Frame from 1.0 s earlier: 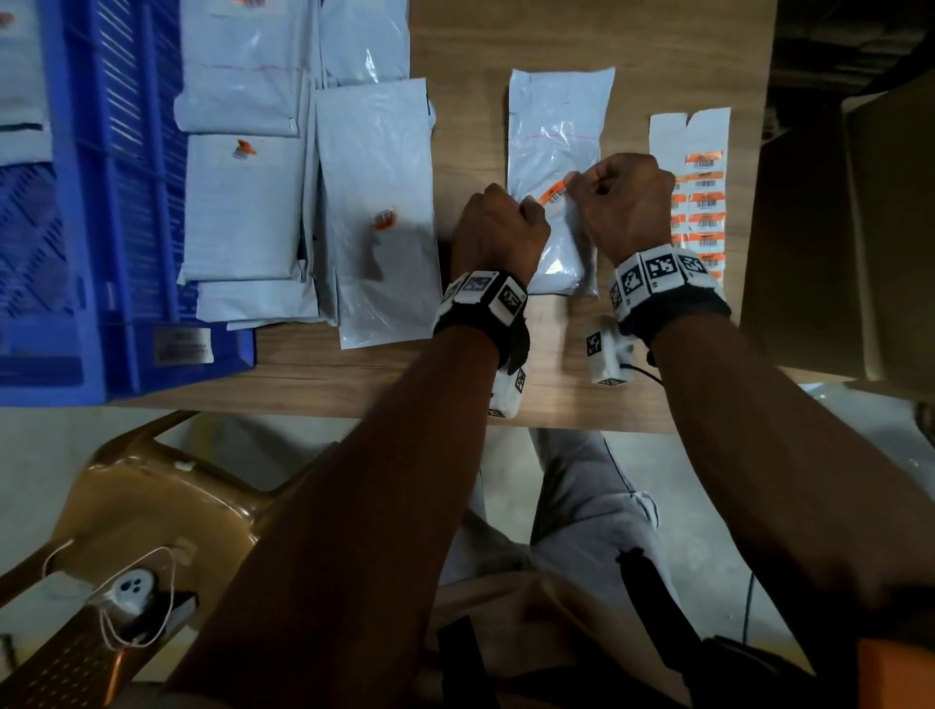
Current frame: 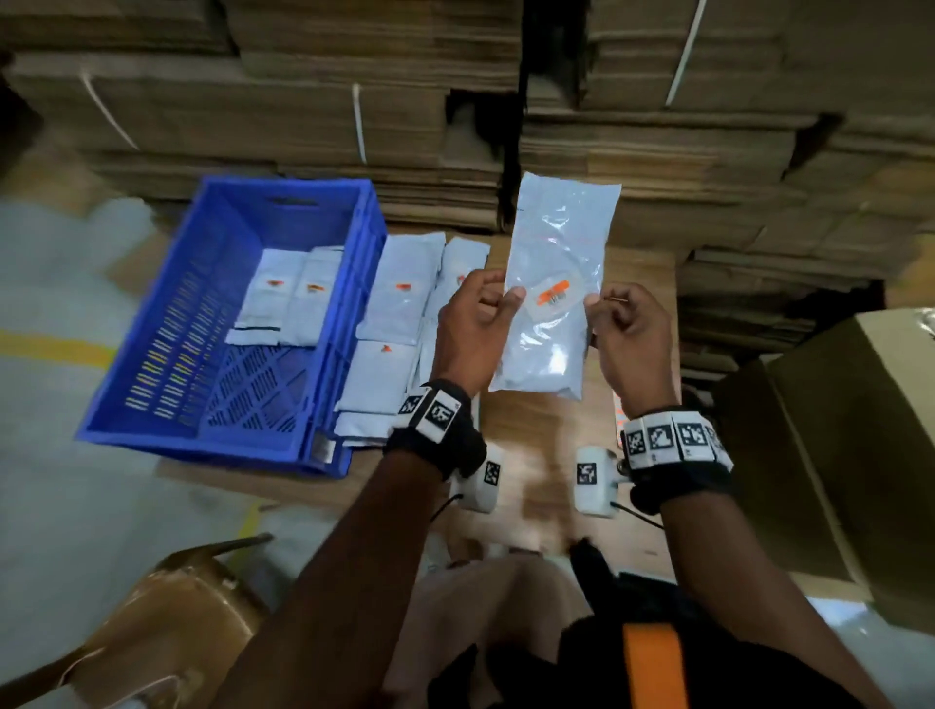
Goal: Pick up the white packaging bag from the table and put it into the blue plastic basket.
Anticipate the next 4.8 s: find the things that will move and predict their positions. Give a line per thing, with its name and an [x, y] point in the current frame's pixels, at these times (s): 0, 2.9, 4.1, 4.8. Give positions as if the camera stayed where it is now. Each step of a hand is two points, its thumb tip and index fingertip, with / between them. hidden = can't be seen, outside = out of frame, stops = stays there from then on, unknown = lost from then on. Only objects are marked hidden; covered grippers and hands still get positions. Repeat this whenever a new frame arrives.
glossy white packaging bag: [555, 287] [235, 375] [226, 384] [226, 384]
left hand: [519, 290]/[508, 280] [200, 408]/[222, 398] [258, 296]/[261, 289] [366, 380]/[359, 374]
right hand: [594, 298]/[596, 297] [267, 334]/[288, 325] [318, 253]/[312, 255] [405, 375]/[404, 383]

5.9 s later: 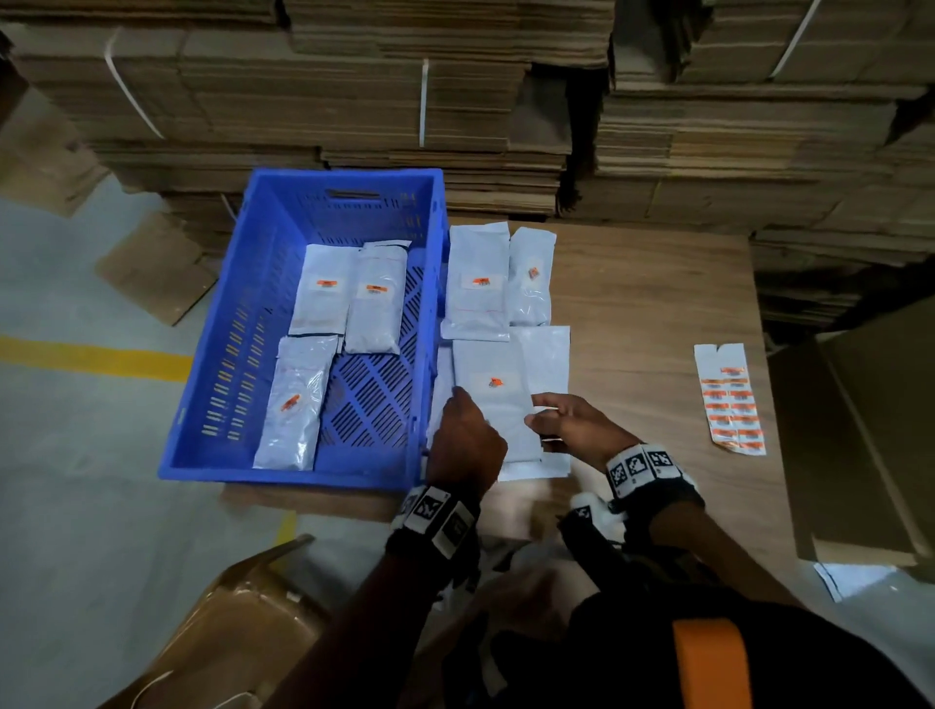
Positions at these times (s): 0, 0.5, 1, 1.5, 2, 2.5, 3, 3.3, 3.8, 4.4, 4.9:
flat white packaging bag: [494, 399] [596, 407] [619, 398] stops
crumpled orange sticker: [495, 383] [607, 395] [638, 389] [639, 387] [639, 388] [637, 390] [645, 398] [669, 397] [773, 383] [815, 382] [808, 382]
left hand: [482, 420]/[454, 388] [594, 434]/[572, 409] [614, 419]/[599, 391] [625, 414]/[617, 369] [621, 415]/[618, 369] [621, 414]/[617, 369] [623, 415]/[618, 370] [627, 412]/[623, 370] [664, 396]/[670, 366] [673, 386]/[677, 362] [676, 387]/[679, 367]
right hand: [526, 416]/[523, 402] [637, 444]/[625, 423] [667, 424]/[663, 415] [652, 395]/[647, 390] [645, 391]/[641, 392] [647, 396]/[643, 399] [655, 406]/[651, 407] [678, 407]/[672, 407] [774, 393]/[770, 393] [807, 395]/[815, 391] [814, 387]/[808, 378]

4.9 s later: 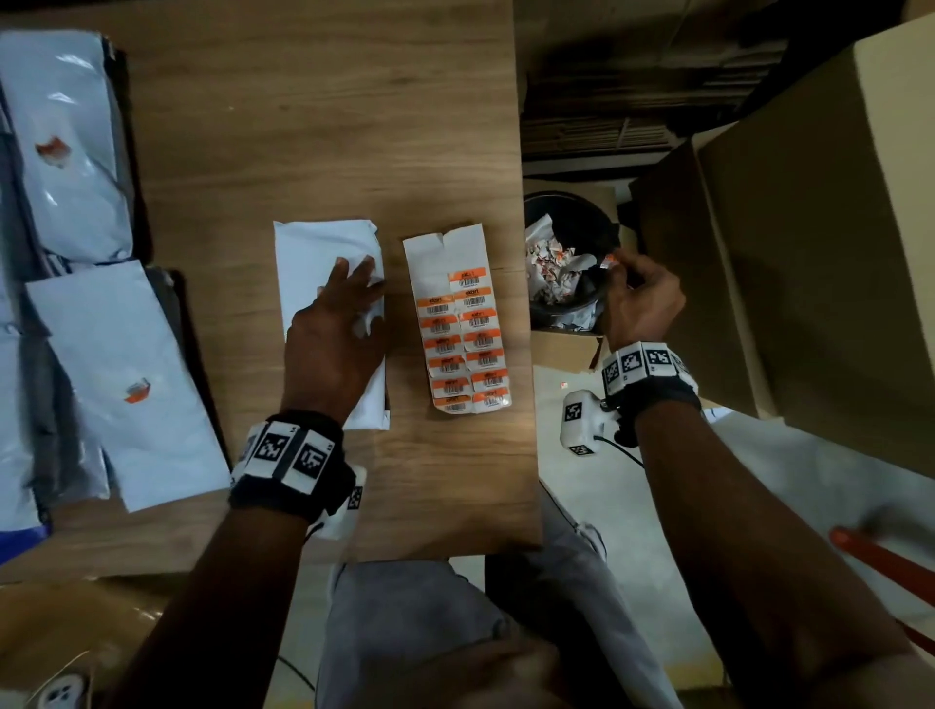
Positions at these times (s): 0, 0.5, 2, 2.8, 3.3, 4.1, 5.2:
orange barcode label: [467, 278] [467, 278] hidden hidden hidden hidden [492, 272]
left hand: [379, 323]/[382, 286] [384, 324]/[382, 284] [430, 323]/[417, 258] stops
right hand: [623, 265]/[622, 248] [621, 260]/[618, 252] [453, 281]/[455, 292] [460, 275]/[462, 288] [440, 281]/[453, 293] [453, 278]/[455, 290] [506, 277]/[514, 274]

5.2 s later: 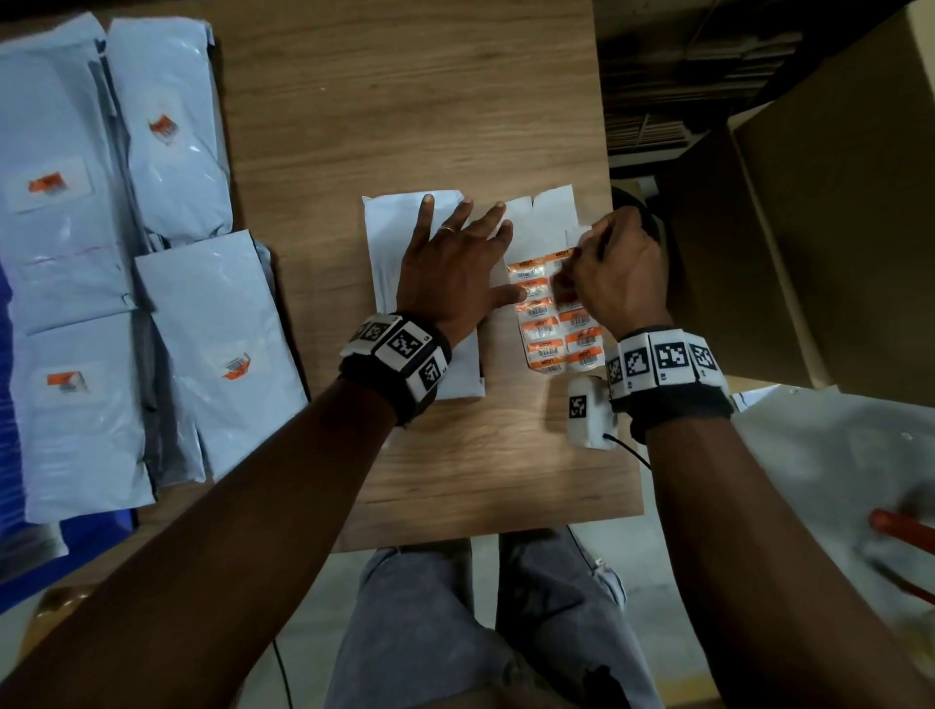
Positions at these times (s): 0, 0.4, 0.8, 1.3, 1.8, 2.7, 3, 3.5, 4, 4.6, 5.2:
orange barcode label: [580, 234] [601, 235] [597, 234] [556, 241] [476, 267] [418, 340] [416, 340] [420, 288] stops
left hand: [523, 286]/[505, 221] [526, 287]/[505, 221] [521, 267]/[516, 209] [529, 268]/[545, 239] [464, 271]/[465, 273] [403, 337]/[410, 342] [391, 337]/[400, 341] [396, 283]/[403, 290] [408, 289]/[403, 307] [406, 287]/[397, 304] [393, 272]/[388, 291]
right hand: [600, 233]/[604, 233] [607, 223]/[600, 231] [598, 229]/[588, 243] [565, 245]/[550, 250] [551, 262]/[474, 268] [426, 341]/[446, 335] [438, 342]/[451, 326] [439, 291]/[447, 283] [439, 290]/[455, 282] [441, 289]/[460, 284] [449, 275]/[461, 285]

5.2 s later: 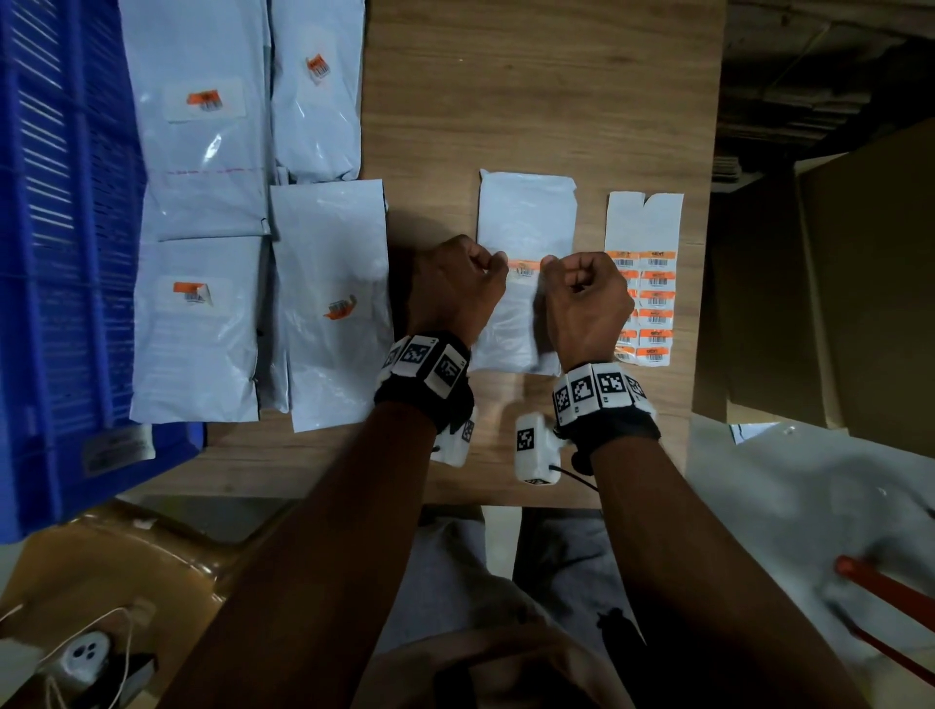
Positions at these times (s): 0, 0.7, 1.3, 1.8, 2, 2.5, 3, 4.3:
flat white packaging bag: [524, 272] [524, 272] [524, 272] [523, 276] [521, 277] [576, 234] [93, 256] [7, 343]
orange barcode label: [523, 268] [522, 267] [524, 269] [524, 269] [523, 268] [581, 214] [129, 180] [29, 329]
left hand: [502, 246]/[490, 263] [512, 258]/[493, 266] [501, 265]/[489, 270] [488, 265]/[471, 267] [491, 265]/[478, 272] [516, 225]/[483, 196] outside outside
right hand: [552, 258]/[561, 269] [545, 255]/[557, 271] [553, 267]/[559, 273] [581, 273]/[578, 265] [567, 280]/[565, 285] [650, 220]/[648, 214] [249, 187]/[284, 178] [22, 336]/[78, 301]

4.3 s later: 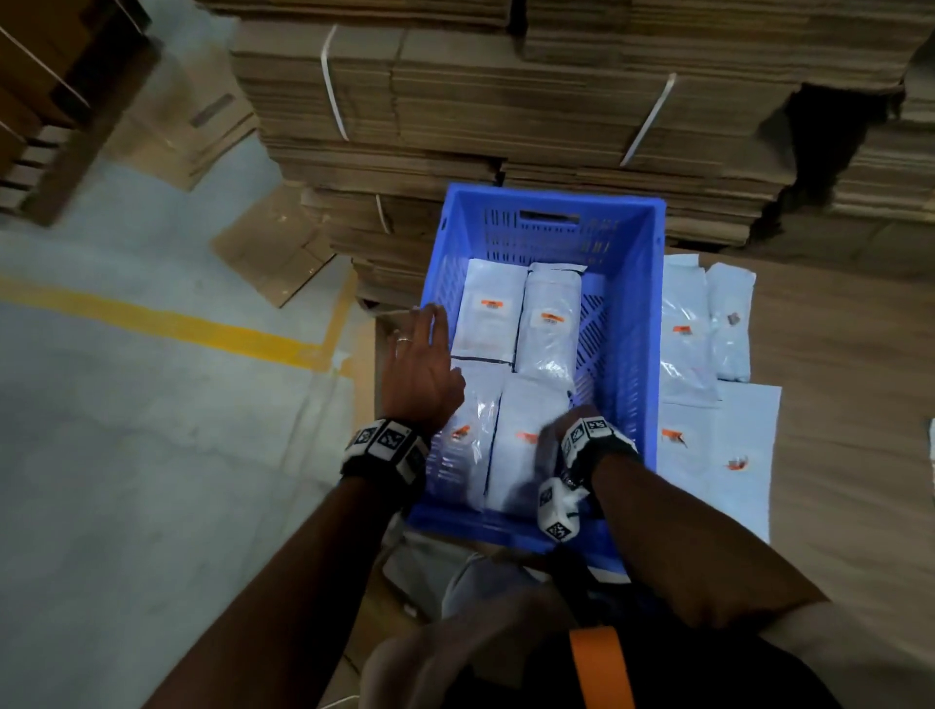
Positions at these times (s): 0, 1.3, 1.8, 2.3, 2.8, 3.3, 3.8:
right hand: [543, 443]/[555, 425] [555, 414]/[573, 396] unknown

